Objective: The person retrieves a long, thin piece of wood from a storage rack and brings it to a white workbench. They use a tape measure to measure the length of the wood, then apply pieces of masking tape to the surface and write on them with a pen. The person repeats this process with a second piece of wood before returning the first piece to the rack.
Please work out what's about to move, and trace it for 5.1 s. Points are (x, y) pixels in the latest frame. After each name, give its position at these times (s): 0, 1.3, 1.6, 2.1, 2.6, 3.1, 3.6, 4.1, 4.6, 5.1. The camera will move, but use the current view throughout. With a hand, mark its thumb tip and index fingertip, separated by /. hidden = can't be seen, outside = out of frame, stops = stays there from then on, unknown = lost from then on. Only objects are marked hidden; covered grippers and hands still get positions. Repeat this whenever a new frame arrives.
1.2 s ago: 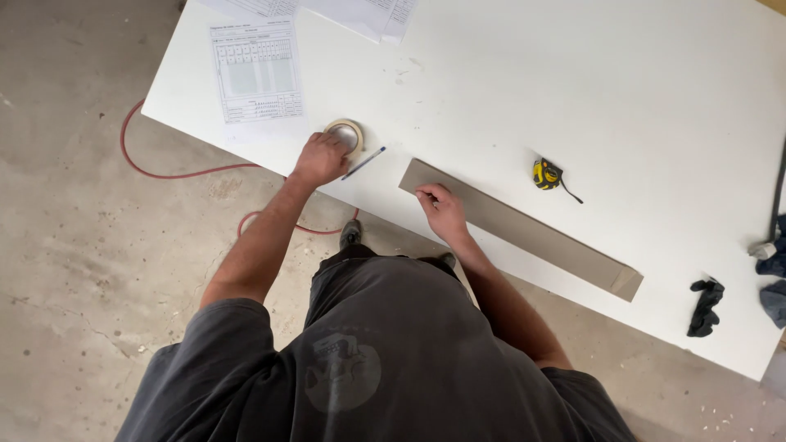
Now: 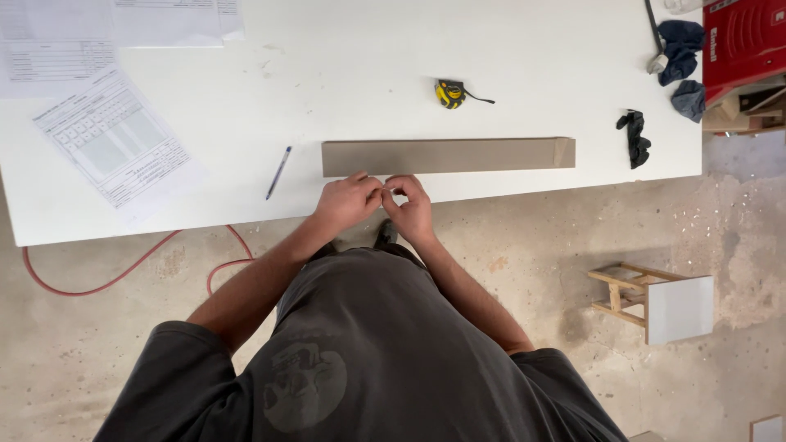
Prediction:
roll of masking tape: hidden (363, 186) (361, 187) (362, 187) (345, 187) (232, 151) stops
blue ballpoint pen: (279, 173) (279, 173) (279, 173) (279, 173) (279, 173) (279, 173) (286, 169) (442, 186) (436, 164) (362, 174)
left hand: (379, 193)/(374, 193) (362, 166)/(364, 167) (361, 166)/(364, 168) (362, 168)/(364, 169) (342, 166)/(344, 165) (263, 165)/(256, 135) (293, 194)/(284, 193) (380, 190)/(379, 181) (381, 192)/(379, 182) (365, 182)/(360, 183)
right hand: (383, 190)/(386, 184) (409, 162)/(414, 152) (413, 154)/(421, 144) (411, 152)/(421, 144) (405, 155)/(421, 143) (326, 202)/(328, 201) (311, 202)/(314, 209) (425, 176)/(418, 175) (418, 160)/(419, 157) (356, 206)/(359, 199)

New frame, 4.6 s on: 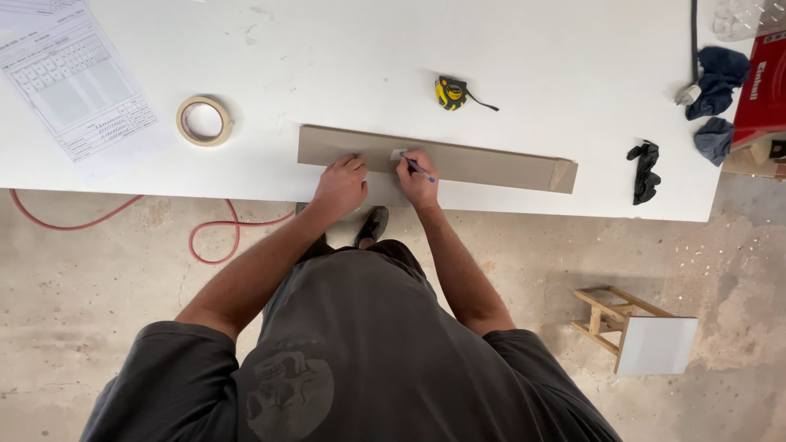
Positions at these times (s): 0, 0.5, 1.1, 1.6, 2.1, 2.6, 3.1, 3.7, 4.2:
long thin grey-brown wood strip: (438, 160) (438, 160) (437, 161) (462, 188) (566, 355) outside outside outside outside
blue ballpoint pen: (419, 168) (335, 168) (246, 136) (246, 136) hidden hidden hidden hidden hidden
small piece of masking tape: (398, 155) (398, 155) (394, 155) hidden hidden hidden hidden hidden outside
left hand: (363, 184)/(363, 173) (342, 175)/(339, 173) (381, 182)/(381, 141) (446, 209)/(459, 171) (539, 340)/(581, 335) (602, 423)/(635, 432) outside outside outside
right hand: (405, 158)/(406, 156) (329, 198)/(335, 190) (370, 222)/(370, 225) (492, 293)/(487, 293) outside outside outside outside outside

